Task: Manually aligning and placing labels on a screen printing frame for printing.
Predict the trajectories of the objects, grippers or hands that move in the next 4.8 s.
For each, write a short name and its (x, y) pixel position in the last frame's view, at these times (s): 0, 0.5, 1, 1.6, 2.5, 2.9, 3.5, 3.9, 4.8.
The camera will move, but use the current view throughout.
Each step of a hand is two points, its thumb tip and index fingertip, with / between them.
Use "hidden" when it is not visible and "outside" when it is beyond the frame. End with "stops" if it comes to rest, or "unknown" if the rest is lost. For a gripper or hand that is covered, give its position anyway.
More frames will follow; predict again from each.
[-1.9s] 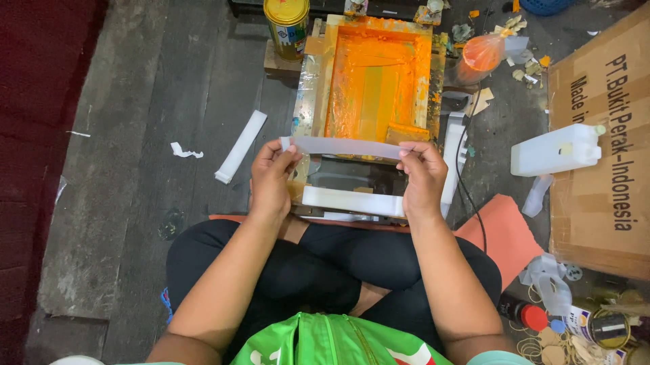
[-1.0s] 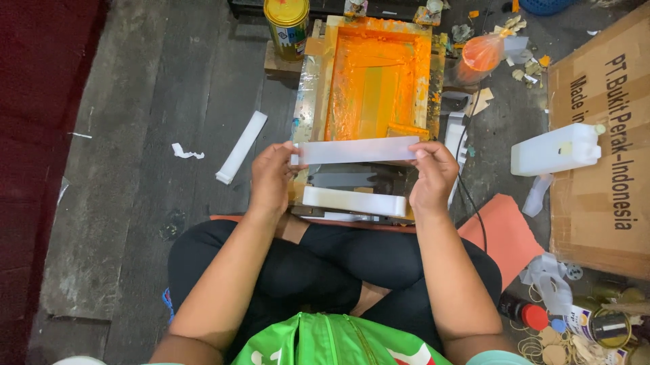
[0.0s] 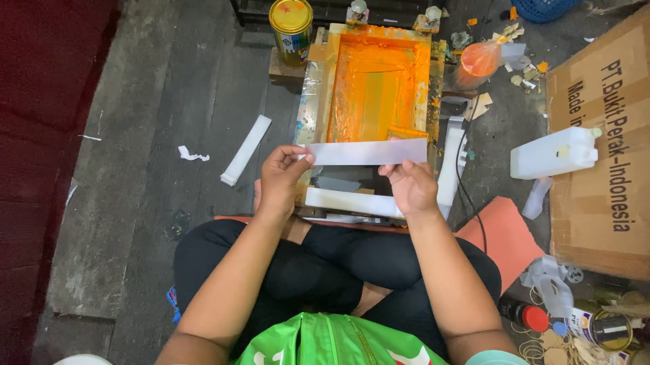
translucent white label strip: (365, 153) (386, 173) (395, 179) (392, 178) (372, 173) (363, 161) (352, 154) (346, 153) (328, 153)
left hand: (311, 157)/(304, 151) (341, 174)/(334, 165) (352, 186)/(348, 175) (345, 181)/(340, 174) (314, 167)/(304, 166) (305, 161)/(293, 150) (296, 156)/(289, 145) (292, 153)/(285, 143) (310, 158)/(315, 137)
right hand: (407, 161)/(396, 141) (365, 173)/(360, 152) (352, 181)/(346, 167) (355, 175)/(347, 164) (365, 168)/(351, 156) (378, 163)/(363, 147) (389, 159)/(377, 142) (390, 157)/(384, 140) (383, 160)/(379, 144)

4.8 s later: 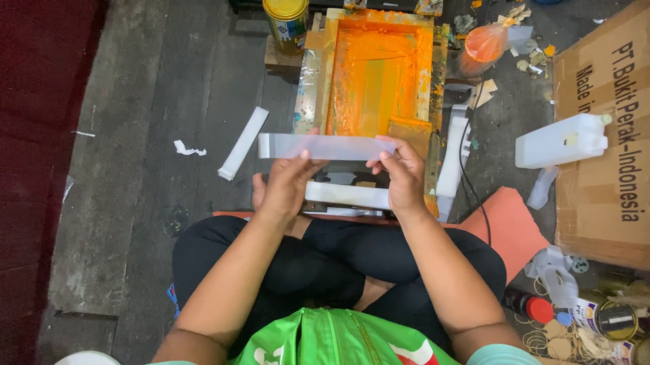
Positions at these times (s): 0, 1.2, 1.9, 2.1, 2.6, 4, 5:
translucent white label strip: (327, 147) (311, 168) (319, 164) (329, 161) (336, 146) (240, 149) (241, 140)
left hand: (308, 153)/(313, 131) (340, 168)/(345, 174) (338, 160)/(333, 154) (338, 157)/(334, 155) (298, 144)/(299, 144) (217, 161)/(222, 162) (220, 167)/(218, 162)
right hand: (384, 153)/(380, 136) (348, 179)/(341, 161) (372, 168)/(364, 147) (383, 164)/(376, 144) (383, 156)/(384, 134) (261, 132)/(254, 127) (258, 117)/(257, 109)

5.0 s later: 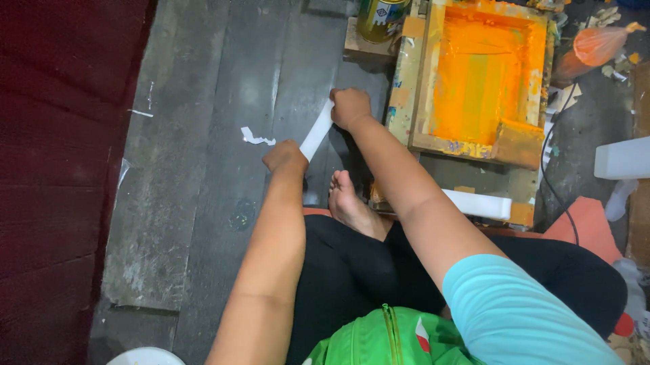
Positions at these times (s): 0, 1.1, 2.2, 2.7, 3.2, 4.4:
left hand: (297, 160)/(292, 155) (295, 166)/(287, 162) (298, 165)/(287, 158) (301, 162)/(287, 158) (299, 161)/(286, 157) (322, 139)/(288, 100)
right hand: (336, 109)/(333, 99) (329, 120)/(323, 104) (333, 117)/(326, 103) (332, 118)/(326, 105) (332, 118)/(327, 104) (325, 113)/(309, 91)

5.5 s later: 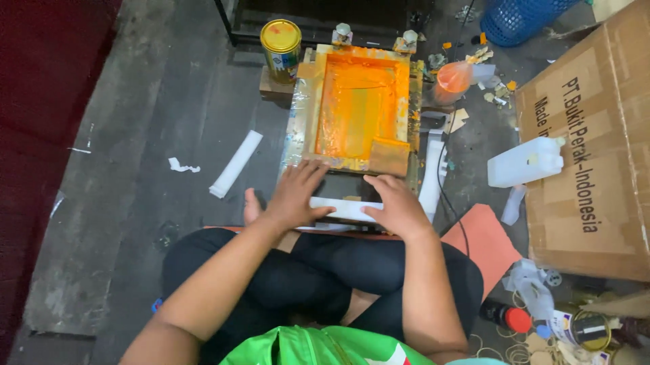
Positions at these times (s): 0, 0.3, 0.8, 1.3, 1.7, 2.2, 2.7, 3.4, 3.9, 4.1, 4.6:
left hand: (332, 212)/(328, 164) (332, 211)/(332, 176) (330, 216)/(328, 191) (328, 218)/(327, 197) (329, 216)/(327, 197) (328, 216)/(326, 197) (326, 215)/(323, 197) (325, 216)/(322, 200) (319, 216)/(321, 199) (319, 215)/(320, 200) (321, 205)/(316, 200)
right hand: (365, 210)/(365, 178) (370, 217)/(367, 183) (366, 219)/(363, 198) (366, 218)/(365, 202) (365, 219)/(363, 202) (365, 218)/(362, 202) (365, 218)/(363, 202) (364, 220)/(363, 205) stops

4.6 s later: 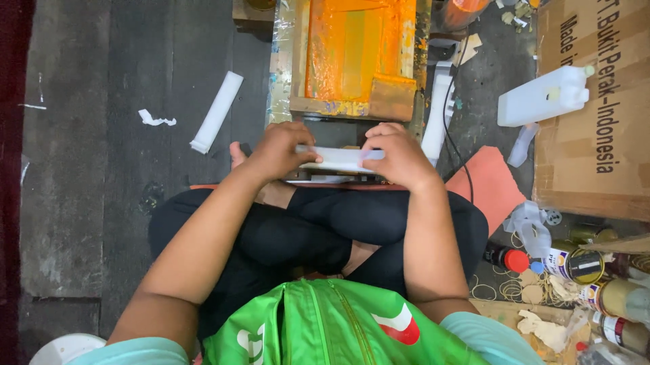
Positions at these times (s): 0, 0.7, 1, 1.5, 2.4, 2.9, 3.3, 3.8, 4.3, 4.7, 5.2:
translucent white label strip: (340, 157) (343, 109) (341, 117) (351, 126) (325, 115) (333, 108) (335, 104) (361, 109) (369, 127) (383, 137) (383, 138)
left hand: (317, 158)/(311, 152) (285, 107)/(292, 107) (284, 119)/(290, 123) (294, 135)/(293, 143) (264, 119)/(271, 112) (276, 108)/(280, 106) (278, 105)/(281, 107) (299, 111)/(300, 111) (303, 123)/(307, 120) (327, 138)/(327, 133) (323, 134)/(325, 132)
right hand: (360, 162)/(366, 159) (390, 113)/(392, 99) (393, 114)/(390, 102) (406, 120)/(401, 119) (375, 119)/(379, 115) (386, 108)/(388, 108) (390, 107)/(392, 109) (402, 113)/(388, 96) (353, 133)/(349, 111) (336, 133)/(333, 117) (340, 130)/(335, 119)

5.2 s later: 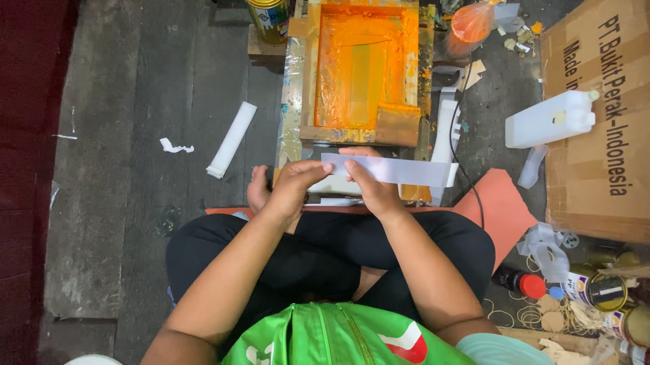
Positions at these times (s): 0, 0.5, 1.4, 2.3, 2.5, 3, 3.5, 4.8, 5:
translucent white label strip: (389, 170) (369, 167) (338, 147) (310, 146) (295, 155) (280, 167) (283, 164) (330, 149) (342, 146)
left hand: (331, 167)/(333, 164) (313, 156)/(312, 161) (280, 140)/(288, 145) (287, 147)/(301, 125) (316, 158)/(327, 136) (339, 170)/(339, 164) (332, 166)/(331, 164) (296, 150)/(274, 158) (299, 143)/(298, 148)
right hand: (348, 164)/(343, 153) (350, 162)/(345, 151) (365, 152)/(362, 139) (366, 155)/(357, 138) (352, 166)/(341, 148) (339, 179)/(327, 159) (340, 177)/(327, 154) (388, 148)/(382, 135) (399, 146)/(395, 133)

